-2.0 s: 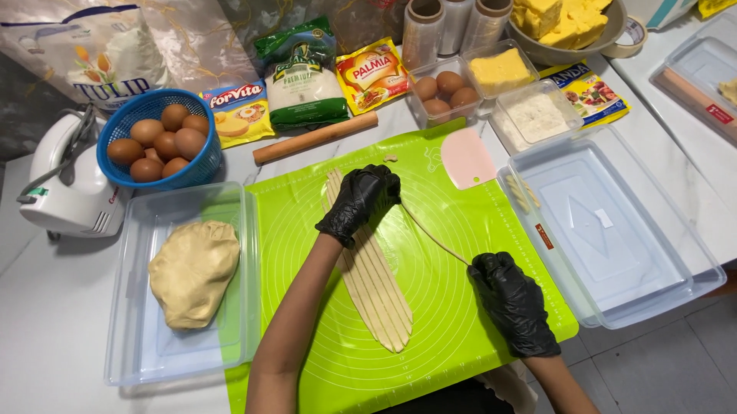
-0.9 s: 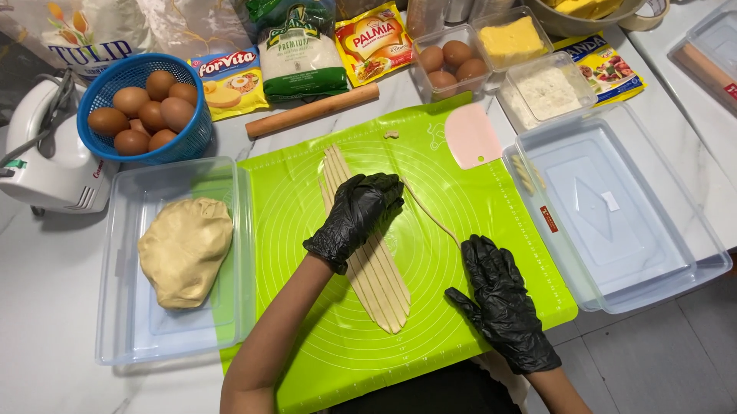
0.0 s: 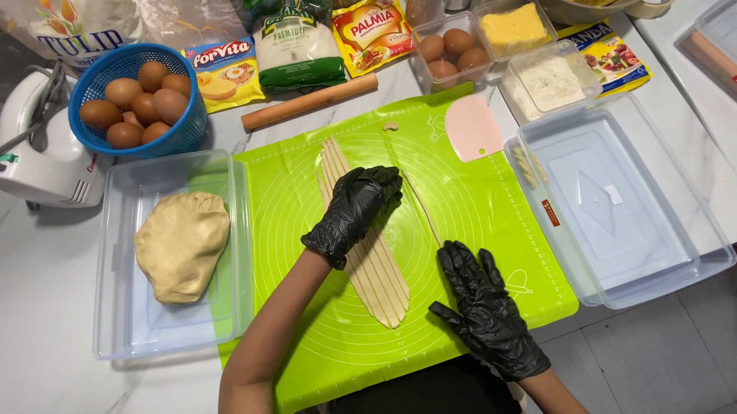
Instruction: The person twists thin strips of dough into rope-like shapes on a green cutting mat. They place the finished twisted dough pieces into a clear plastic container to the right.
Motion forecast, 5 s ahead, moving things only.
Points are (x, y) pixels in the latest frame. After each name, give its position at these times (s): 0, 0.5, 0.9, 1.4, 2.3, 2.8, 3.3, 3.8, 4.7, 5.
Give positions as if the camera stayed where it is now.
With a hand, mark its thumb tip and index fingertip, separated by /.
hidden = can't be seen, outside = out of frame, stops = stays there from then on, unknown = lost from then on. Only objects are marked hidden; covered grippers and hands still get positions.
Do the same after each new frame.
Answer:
thin dough strip: (426, 214) (424, 216) (426, 215) (425, 220) (437, 217) (434, 215) (445, 215) (445, 215) (441, 212) (439, 208)
left hand: (394, 184)/(401, 172) (387, 173)/(409, 161) (399, 184)/(411, 170) (422, 185)/(439, 169) (439, 175)/(443, 163) (435, 171)/(453, 167) (440, 165)/(441, 165) (465, 171)/(455, 179) (473, 182)/(478, 165) (471, 178)/(474, 164)
right hand: (432, 302)/(441, 253) (420, 305)/(427, 255) (436, 297)/(448, 247) (406, 315)/(410, 266) (420, 308)/(428, 258) (406, 302)/(418, 245) (457, 292)/(468, 247) (415, 275)/(426, 244) (416, 271)/(414, 246) (417, 257)/(412, 237)

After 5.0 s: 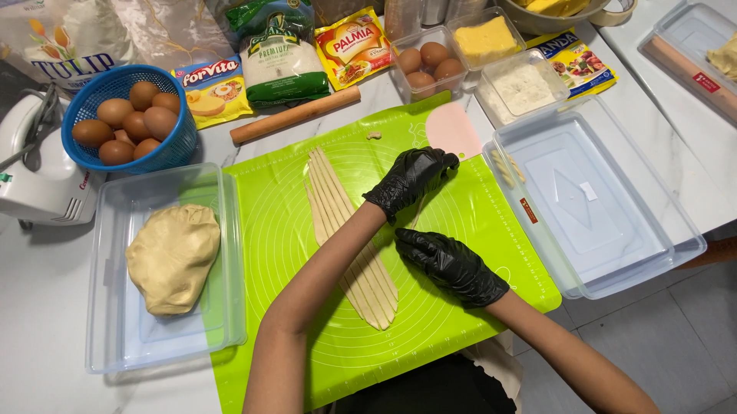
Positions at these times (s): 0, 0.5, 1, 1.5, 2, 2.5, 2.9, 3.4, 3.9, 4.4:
thin dough strip: (419, 208) (412, 197) (419, 199) (412, 194) (405, 189) (416, 186) (427, 205) (427, 220) stops
left hand: (450, 179)/(452, 166) (417, 165)/(425, 156) (435, 177)/(430, 159) (410, 162)/(400, 149) (405, 163)/(393, 153) (401, 178)/(406, 165) (409, 200)/(411, 199) (399, 223)/(404, 212) (413, 195)/(409, 213) (406, 219)/(404, 215)
right hand: (398, 256)/(393, 237) (418, 242)/(420, 224) (422, 173)/(437, 160) (429, 180)/(434, 144) (399, 195)/(416, 171) (431, 192)/(438, 175) (440, 208)/(442, 197) (445, 224)/(444, 213) (439, 212)/(451, 211) (443, 218)/(447, 213)

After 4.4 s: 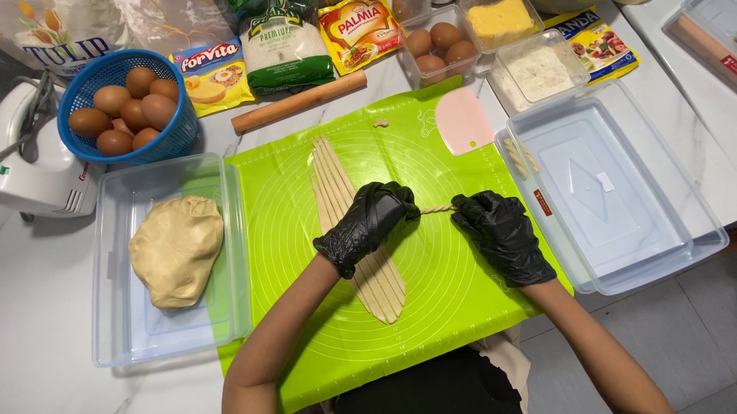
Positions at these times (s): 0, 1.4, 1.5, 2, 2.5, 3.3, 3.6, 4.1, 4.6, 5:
pink dough scraper: (463, 122) (463, 122) (463, 122) (463, 122) (463, 122) (463, 122) (463, 122) (465, 129) (469, 146) (463, 209)
left hand: (415, 211)/(412, 207) (426, 203)/(419, 197) (428, 213)/(423, 199) (418, 222)/(413, 199) (423, 231)/(421, 206) (421, 177)/(428, 151) (446, 145)/(487, 115) (457, 113)/(480, 100) (451, 125)/(466, 132) (466, 199)/(460, 178)
right hand: (454, 211)/(458, 205) (449, 206)/(460, 201) (449, 208)/(457, 200) (441, 229)/(438, 203) (441, 225)/(452, 194) (466, 249)/(470, 217) (472, 249)/(478, 218) (473, 245)/(479, 216) (482, 245)/(486, 214) (455, 210)/(457, 182)

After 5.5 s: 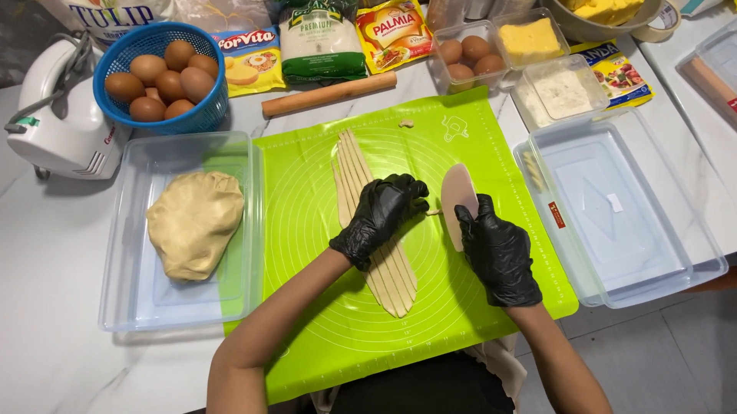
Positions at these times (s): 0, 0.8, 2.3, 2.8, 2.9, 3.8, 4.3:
thin dough strip: (433, 213) hidden (471, 211) (470, 211) (468, 211) (461, 216) (457, 216)
pink dough scraper: (458, 204) (440, 187) (481, 161) stops
left hand: (436, 186)/(425, 182) (435, 200)/(426, 208) (379, 117)/(390, 110) (472, 195)/(463, 198) (465, 210)/(454, 204) (447, 215)/(442, 203) (451, 210)/(438, 215)
right hand: (465, 227)/(476, 196) (437, 201)/(463, 184) (512, 220)/(514, 197) (474, 221)/(478, 207) (474, 220)/(477, 209) (476, 228)/(483, 214) (468, 223)/(474, 217)

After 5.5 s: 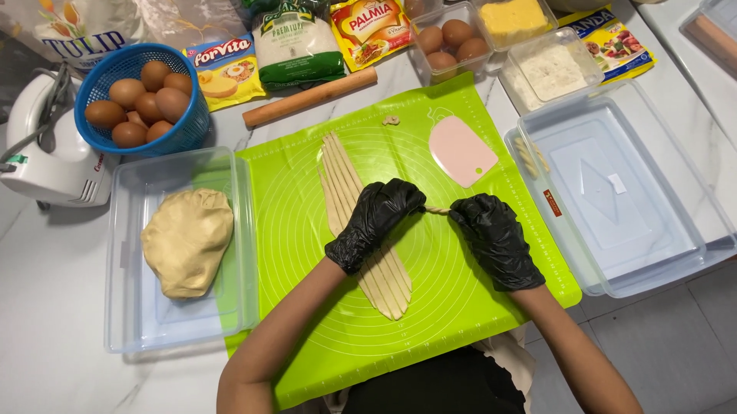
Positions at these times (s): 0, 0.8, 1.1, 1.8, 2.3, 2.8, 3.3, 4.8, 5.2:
thin dough strip: (436, 210) (438, 208) (465, 201) (556, 136) (544, 148) (548, 157) stops
thin dough strip: (391, 251) (391, 251) (391, 251) (391, 251) (391, 251) (391, 251) (391, 251) (391, 251) (379, 224)
left hand: (425, 211)/(418, 207) (427, 204)/(417, 205) (445, 201)/(447, 187) (429, 198)/(423, 171) (432, 193)/(426, 164) (441, 192)/(431, 159) (436, 189)/(429, 160) (338, 134)/(336, 131) (337, 131)/(336, 135)
right hand: (449, 217)/(453, 205) (449, 205)/(462, 208) (485, 215)/(488, 206) (572, 136)/(577, 127) (555, 166)/(562, 150) (566, 172)/(569, 153) (550, 163)/(552, 139) (416, 291)/(411, 271) (411, 287)/(411, 276)

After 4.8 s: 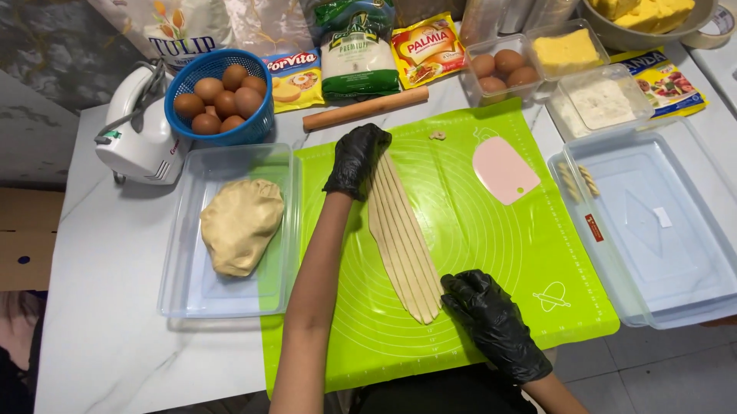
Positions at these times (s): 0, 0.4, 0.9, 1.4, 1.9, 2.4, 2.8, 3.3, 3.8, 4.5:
thin dough strip: (412, 221) (418, 230) (417, 224) (420, 216) (473, 237) (472, 241) (471, 234) (475, 242) (470, 236) (457, 214)
left hand: (387, 143)/(386, 141) (385, 141)/(385, 144) (396, 137)/(394, 129) (409, 117)/(410, 98) (441, 150)/(449, 137) (422, 153)/(428, 142) (434, 196)/(447, 172) (479, 219)/(472, 179) (474, 215)/(471, 174) (427, 163)/(418, 122)
right hand: (448, 297)/(445, 277) (444, 293)/(445, 282) (434, 309)/(450, 265) (462, 246)/(464, 223) (544, 309)/(548, 294) (569, 342)/(573, 317) (487, 339)/(496, 288) (497, 324)/(516, 268) (487, 344)/(503, 283) (455, 334)/(465, 261)

